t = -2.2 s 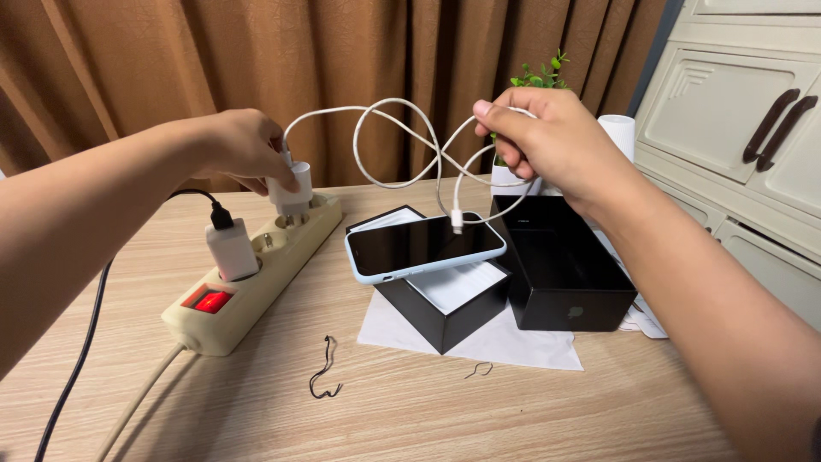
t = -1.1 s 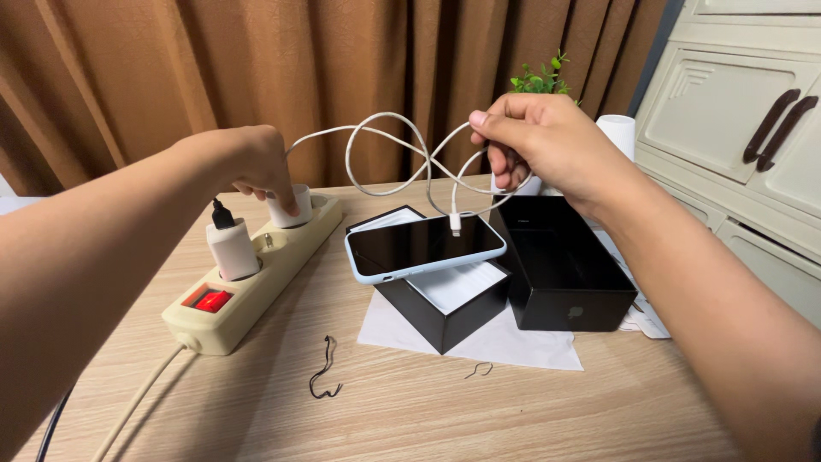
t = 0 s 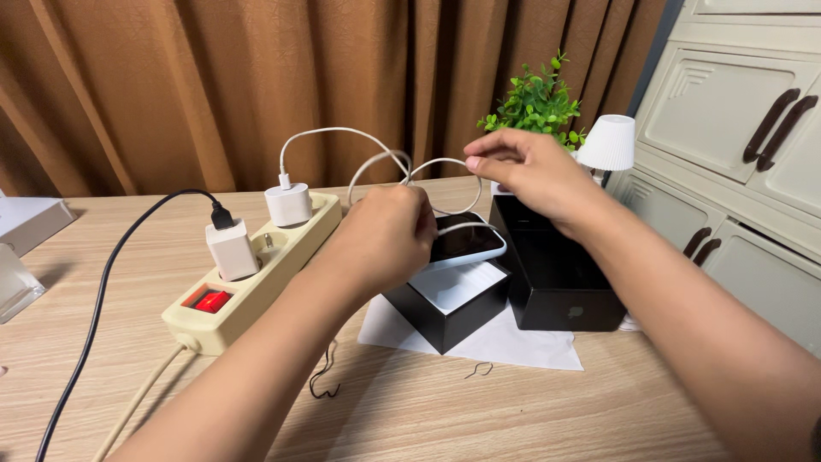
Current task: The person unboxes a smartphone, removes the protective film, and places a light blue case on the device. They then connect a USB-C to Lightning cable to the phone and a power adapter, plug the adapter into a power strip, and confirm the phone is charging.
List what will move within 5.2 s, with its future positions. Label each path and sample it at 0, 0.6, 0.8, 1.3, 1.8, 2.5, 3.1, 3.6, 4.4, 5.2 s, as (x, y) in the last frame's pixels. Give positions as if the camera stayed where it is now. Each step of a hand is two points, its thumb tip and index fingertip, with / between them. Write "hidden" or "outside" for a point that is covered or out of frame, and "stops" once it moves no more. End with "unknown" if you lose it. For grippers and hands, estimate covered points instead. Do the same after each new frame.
smartphone in light blue case: (449, 241) (449, 241) (432, 245) (434, 242) (443, 196) (408, 171) (398, 195) (372, 196) (372, 201) (360, 211)
white charging cable: (404, 167) (381, 165) (383, 181) (384, 175) (508, 104) (488, 142) (487, 182) (492, 213) (487, 241) (484, 258)
left hand: (422, 225)/(421, 227) (457, 215)/(416, 191) (444, 269)/(405, 202) (428, 289)/(418, 185) (429, 241)/(431, 121) (297, 157)/(389, 145) (332, 186)/(396, 160) (305, 199)/(364, 154) (303, 210)/(364, 164) (295, 218)/(368, 177)
right hand: (470, 166)/(465, 160) (468, 183)/(474, 180) (479, 176)/(487, 178) (465, 191)/(499, 185) (494, 143)/(519, 144) (478, 158)/(461, 165) (471, 122)/(475, 167) (476, 136)/(457, 158) (454, 206)/(442, 229) (438, 227)/(433, 244)

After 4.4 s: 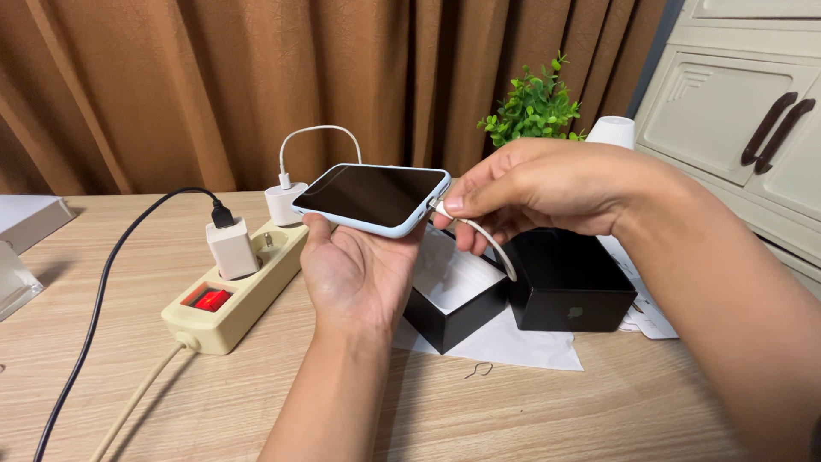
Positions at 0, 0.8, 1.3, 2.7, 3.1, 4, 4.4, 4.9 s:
smartphone in light blue case: (372, 198) (361, 208) (353, 220) (393, 205) (392, 204) (393, 205) stops
white charging cable: (488, 239) (485, 256) (477, 271) (495, 292) (494, 292) (495, 292) (495, 292) (493, 300)
left hand: (303, 207)/(364, 161) (294, 216)/(368, 175) (290, 233)/(359, 185) (327, 198)/(437, 178) (327, 201)/(431, 177) stops
right hand: (454, 203)/(443, 227) (438, 225)/(433, 242) (431, 239)/(445, 223) (459, 172)/(443, 189) (450, 181)/(443, 186) (448, 187)/(440, 189) (449, 187)/(441, 188) (449, 190)/(425, 165)

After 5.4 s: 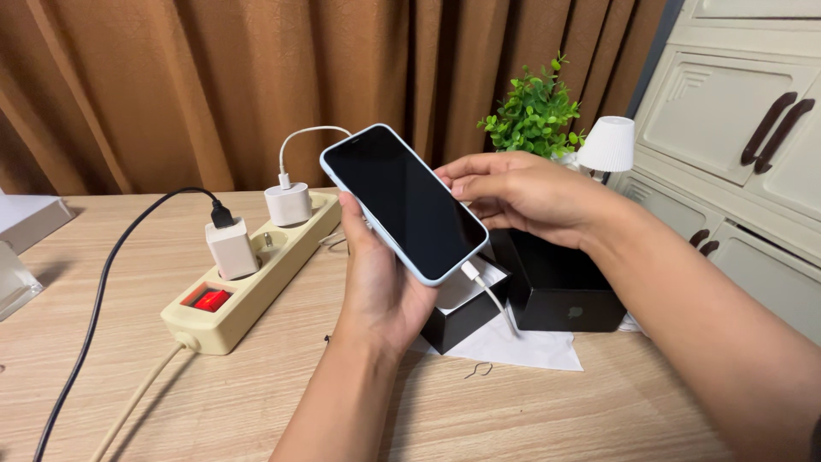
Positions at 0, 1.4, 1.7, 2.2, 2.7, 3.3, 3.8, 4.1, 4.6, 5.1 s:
smartphone in light blue case: (404, 203) (431, 180) (429, 181) (432, 184) (429, 181) (440, 164) (448, 163) (449, 166) (439, 187) (434, 192)
white charging cable: (494, 299) (505, 275) (504, 275) (507, 276) (506, 273) (511, 264) (511, 271) (510, 273) (487, 300) (474, 306)
left hand: (341, 189)/(430, 173) (309, 188)/(288, 194) (309, 188)/(288, 192) (289, 162)/(279, 177) (287, 171)/(288, 180) (288, 171)/(288, 183) (318, 153)/(251, 126) (386, 143)/(358, 131) (392, 187)/(412, 163) (387, 200)/(400, 171)
right hand: (454, 189)/(429, 181) (477, 160)/(451, 169) (473, 161)/(447, 171) (475, 161)/(449, 173) (472, 156)/(447, 169) (481, 152)/(450, 164) (491, 147)/(459, 158) (492, 146)/(459, 158) (480, 169)/(440, 187) (476, 173)/(454, 182)

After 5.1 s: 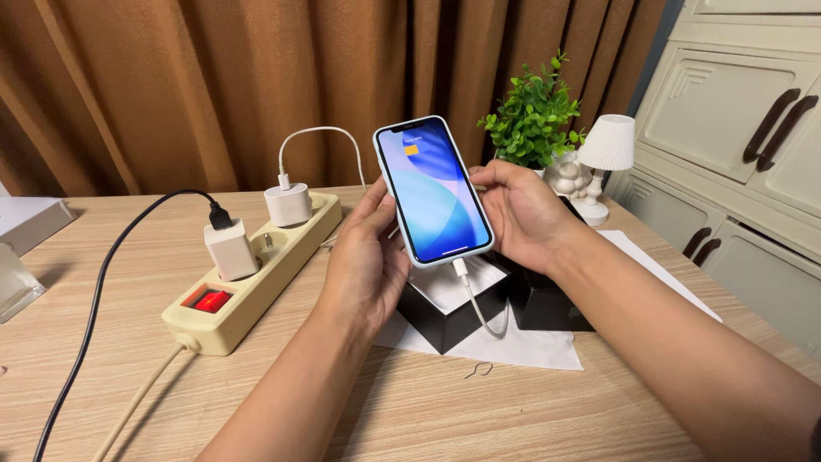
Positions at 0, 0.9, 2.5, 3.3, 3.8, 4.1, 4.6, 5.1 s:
smartphone in light blue case: (434, 191) (431, 195) (431, 195) (432, 195) (432, 196) (432, 196) (431, 192) (415, 188)
white charging cable: (475, 305) (472, 308) (472, 308) (473, 308) (473, 308) (473, 308) (511, 285) (520, 266)
left hand: (387, 200)/(400, 171) (385, 202)/(395, 174) (385, 202)/(394, 176) (385, 202)/(397, 175) (385, 202)/(398, 175) (385, 201)/(399, 176) (388, 197)/(407, 187) (354, 181)/(395, 174)
right hand: (476, 172)/(454, 182) (468, 176)/(453, 184) (465, 178)/(452, 185) (464, 180)/(456, 186) (462, 179)/(456, 185) (462, 180)/(456, 186) (469, 168)/(450, 183) (463, 157)/(440, 171)

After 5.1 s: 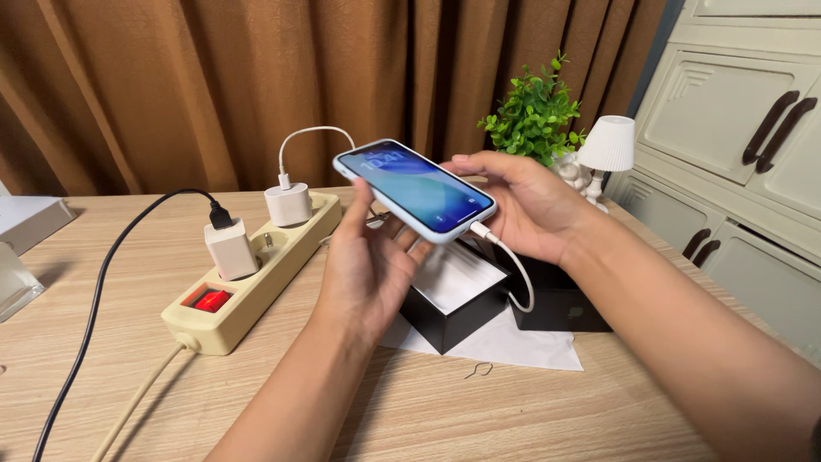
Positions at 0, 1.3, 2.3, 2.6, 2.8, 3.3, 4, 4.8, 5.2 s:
smartphone in light blue case: (414, 189) (376, 183) (228, 161) (225, 239) (277, 296) (311, 322) (318, 325) (325, 338) (307, 325)
white charging cable: (520, 267) (461, 222) (415, 349) (396, 329) (395, 303) (402, 291) (351, 247) stops
black box base with white tray: (448, 289) (448, 289) (448, 289) (419, 270) (426, 257) (439, 218) (472, 185) (554, 170) (507, 201)
left hand: (354, 181)/(395, 174) (286, 182)/(359, 135) (110, 104)/(220, 101) (164, 151)/(231, 190) (249, 216)/(291, 256) (311, 244)/(296, 285) (365, 308)/(300, 307) (369, 326)/(304, 305) (429, 210)/(401, 241)
right hand: (463, 157)/(440, 171) (465, 232)/(463, 237) (409, 313)/(463, 211) (429, 302)/(472, 214) (432, 284)/(479, 218) (438, 247)/(484, 180) (499, 241)/(489, 163) (579, 175)/(647, 135) (542, 201)/(600, 186)

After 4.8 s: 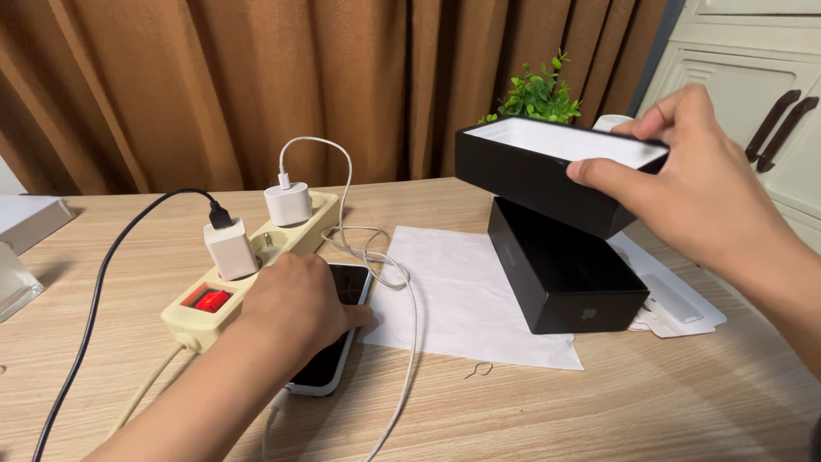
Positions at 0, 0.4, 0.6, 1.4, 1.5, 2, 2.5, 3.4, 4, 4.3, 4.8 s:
smartphone in light blue case: (328, 336) (311, 323) stops
black box base with white tray: (558, 169) (511, 200) (471, 229) (472, 263) (471, 263) (477, 273) (482, 277) (488, 313) stops
black box lid: (566, 271) (566, 271) (566, 271) (557, 253) (583, 303) stops
white paper inserts: (668, 293) (668, 293) (668, 293) (668, 293) (668, 293) (665, 294) (685, 160) (503, 204) (473, 203) (464, 209) (470, 186)
left hand: (371, 325)/(308, 303) (432, 209)/(404, 239) (444, 183)/(434, 211) (436, 220)/(429, 244) (437, 221)/(426, 248) (439, 228)/(432, 259) (437, 229)/(426, 237) (467, 211)/(485, 201) (455, 210)/(432, 179) (449, 217)/(411, 190) (442, 212)/(409, 177)
right hand: (583, 174)/(651, 134) (546, 200)/(604, 185) (517, 233)/(555, 217) (604, 241)/(611, 254) (623, 231)/(639, 242) (618, 274)/(643, 282) (664, 164)/(684, 160) (518, 188)/(512, 182) (523, 205)/(514, 206) (519, 216)/(507, 205) (555, 192)/(533, 189)

